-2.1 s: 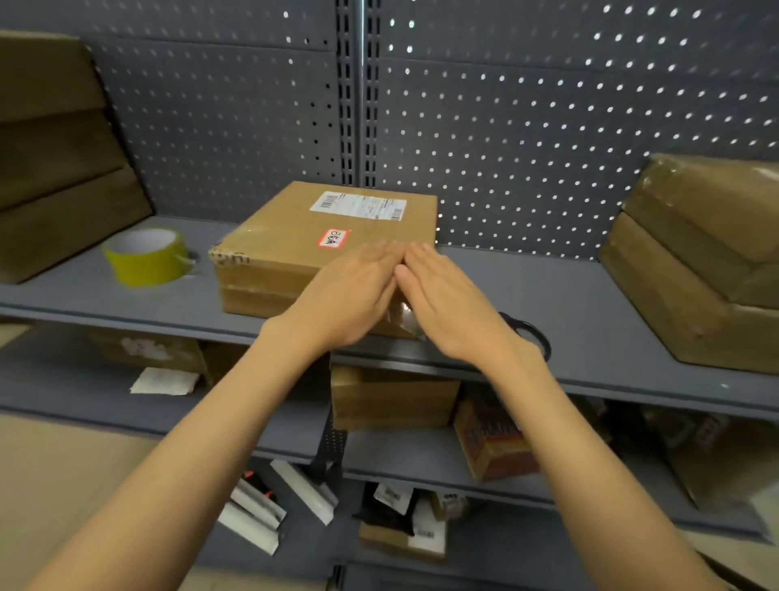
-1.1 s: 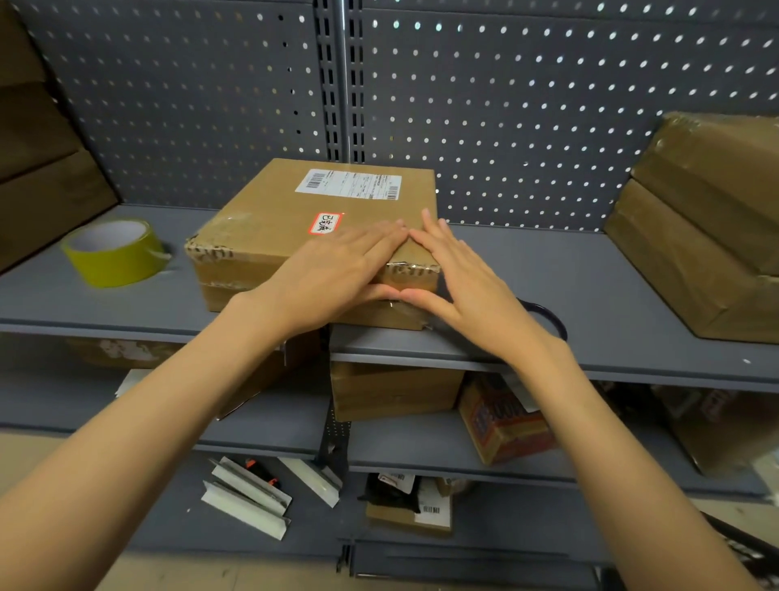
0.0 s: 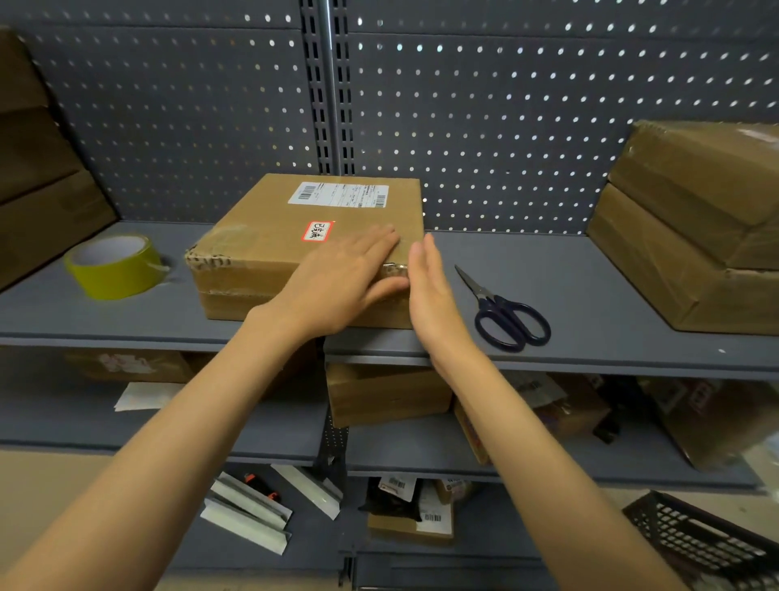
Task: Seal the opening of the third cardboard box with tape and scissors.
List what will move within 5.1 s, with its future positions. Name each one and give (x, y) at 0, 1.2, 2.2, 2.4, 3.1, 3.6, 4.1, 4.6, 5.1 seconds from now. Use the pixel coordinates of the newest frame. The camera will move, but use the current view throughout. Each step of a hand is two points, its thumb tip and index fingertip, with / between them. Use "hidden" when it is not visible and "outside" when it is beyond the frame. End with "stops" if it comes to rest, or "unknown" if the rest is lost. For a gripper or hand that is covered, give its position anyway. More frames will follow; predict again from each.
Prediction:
cardboard box with small red sticker: (313, 245) (313, 245) (322, 244) (324, 232) (408, 137) (570, 45) (622, 37) (716, 54) outside
left hand: (412, 282)/(392, 239) (389, 294)/(381, 223) (211, 231)/(227, 232) (203, 221)/(219, 219) (259, 99)/(270, 102) outside outside outside outside
right hand: (411, 247)/(422, 232) (378, 281)/(388, 225) (394, 243)/(405, 247) (405, 229)/(408, 228) (541, 119)/(529, 127) outside/(758, 6) outside outside outside

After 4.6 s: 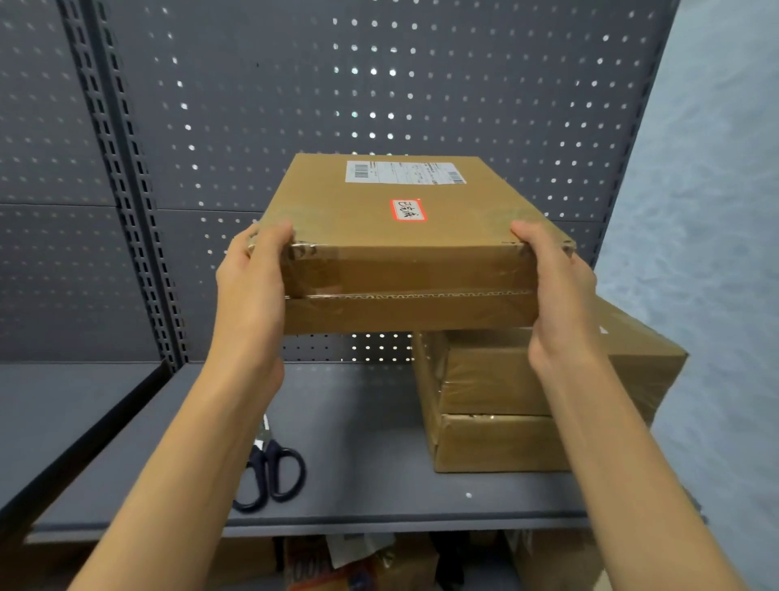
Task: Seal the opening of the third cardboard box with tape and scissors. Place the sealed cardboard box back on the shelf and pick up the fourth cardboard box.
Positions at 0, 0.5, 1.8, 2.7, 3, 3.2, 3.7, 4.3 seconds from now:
cardboard box with small red sticker: (407, 240) (507, 271) (494, 259) stops
left hand: (280, 219)/(289, 214) (451, 245)/(451, 246) (499, 209)/(483, 197) outside outside outside outside outside
right hand: (509, 222)/(511, 224) (643, 244)/(632, 251) (697, 229)/(686, 214) (206, 309)/(241, 297) outside outside outside outside

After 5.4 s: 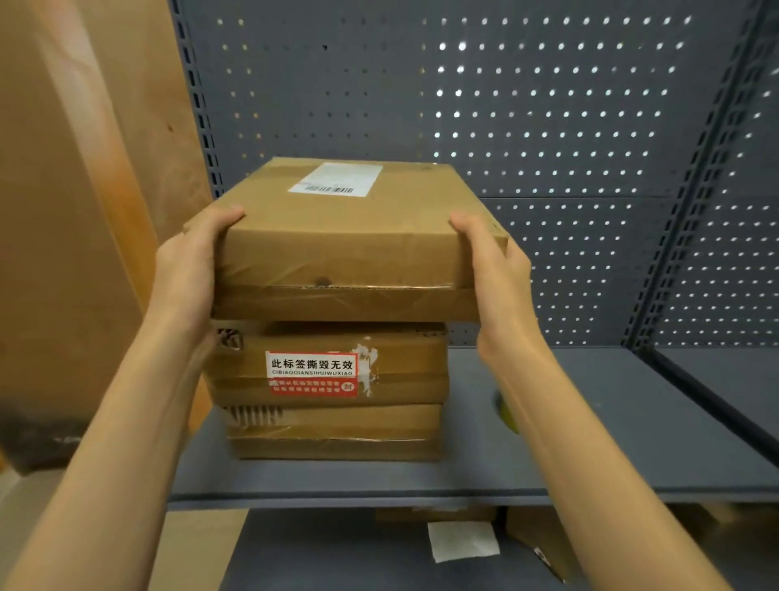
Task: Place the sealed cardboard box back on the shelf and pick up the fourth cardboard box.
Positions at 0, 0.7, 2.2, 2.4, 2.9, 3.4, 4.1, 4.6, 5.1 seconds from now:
cardboard box with white label and black mark: (347, 238) (618, 216) (734, 383) (742, 382) outside outside (772, 338) (767, 381) outside
left hand: (238, 203)/(250, 208) (571, 190)/(573, 211) (678, 383)/(672, 378) (680, 387)/(687, 377) (738, 357)/(675, 331) outside/(773, 340) (732, 361)/(727, 360) (703, 387)/(717, 387) (748, 401)/(662, 365)
right hand: (455, 216)/(462, 218) outside outside outside outside outside outside outside outside

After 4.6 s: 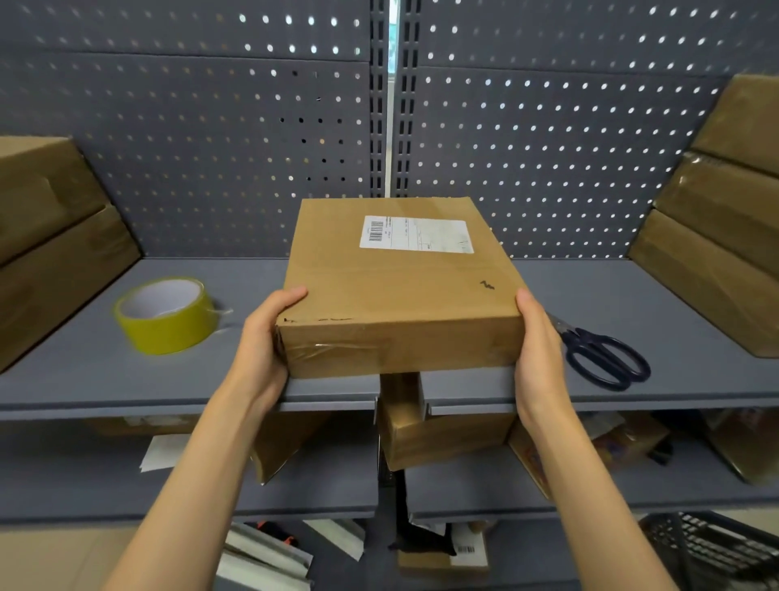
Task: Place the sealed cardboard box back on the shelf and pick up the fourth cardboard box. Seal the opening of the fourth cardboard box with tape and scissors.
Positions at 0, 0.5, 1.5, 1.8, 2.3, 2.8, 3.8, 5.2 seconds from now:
cardboard box with white label and black mark: (399, 285) (402, 291) (427, 289) stops
yellow tape roll: (166, 314) (166, 314) (166, 314) (166, 314) (166, 314) (166, 314) (166, 314) (179, 253)
left hand: (306, 290)/(328, 291) (303, 302)/(299, 268) (325, 333)/(321, 287) (326, 330)/(316, 285) (308, 317)/(317, 287) (322, 334)/(317, 287) (294, 320)/(284, 299) (201, 236)/(189, 267)
right hand: (519, 290)/(503, 279) (513, 285)/(502, 282) (341, 316)/(338, 295) (330, 317)/(334, 292) (312, 306)/(325, 288) (317, 316)/(324, 290) (349, 308)/(348, 297) (282, 277)/(290, 268)

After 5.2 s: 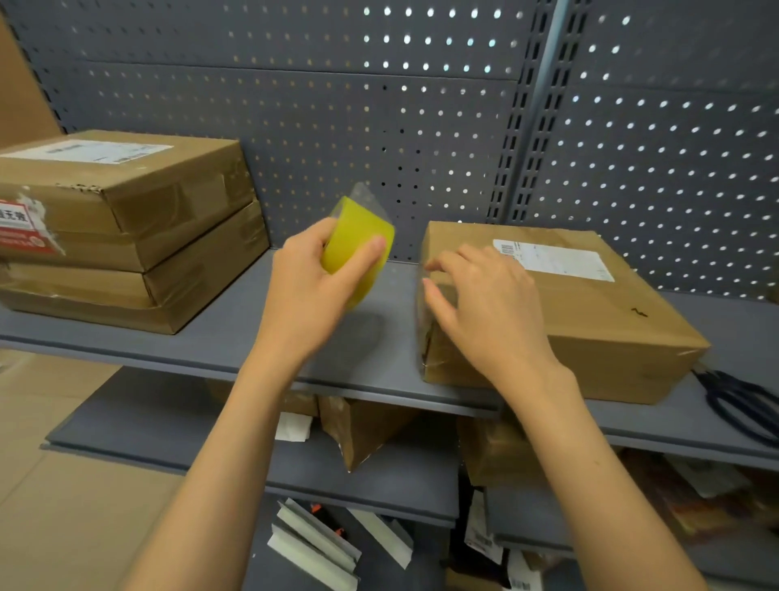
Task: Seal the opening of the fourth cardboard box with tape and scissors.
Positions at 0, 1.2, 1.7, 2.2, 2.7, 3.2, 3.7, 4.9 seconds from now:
yellow tape roll: (357, 250) (543, 333) (480, 364) (477, 375) (478, 393) (491, 428) (482, 417) (475, 414)
left hand: (382, 237)/(361, 263) (567, 313)/(543, 324) (522, 335)/(483, 359) (504, 379)/(483, 347) (489, 352)/(495, 360) (495, 362)/(493, 384) (492, 353)/(500, 370) (476, 353)/(484, 372)
right hand: (430, 280)/(436, 273) (532, 277)/(526, 274) (477, 302)/(474, 310) (454, 303)/(468, 305) (459, 264)/(470, 276) (461, 236)/(474, 246) (437, 250)/(453, 260) (438, 267)/(447, 270)

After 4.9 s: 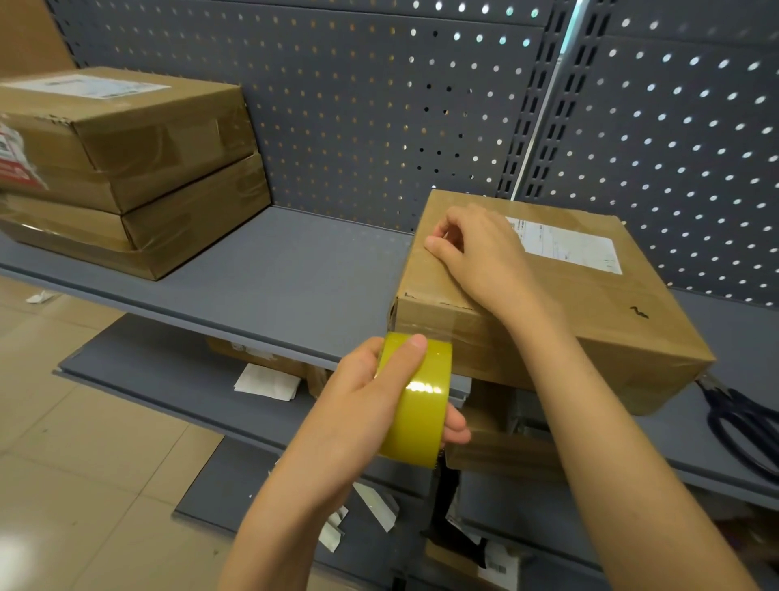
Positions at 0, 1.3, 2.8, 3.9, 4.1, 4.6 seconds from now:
yellow tape roll: (414, 398) (399, 445) (399, 437) stops
dark blue scissors: (742, 423) (742, 423) (742, 423) (741, 412) outside (550, 379)
left hand: (426, 333)/(441, 356) (419, 386)/(386, 356) (413, 380)/(403, 350) (410, 369)/(396, 343) (411, 369)/(393, 338) (408, 374)/(394, 345)
right hand: (421, 238)/(430, 243) (397, 268)/(405, 236) (398, 264)/(408, 229) (740, 416)/outside outside (526, 412)/(572, 377)

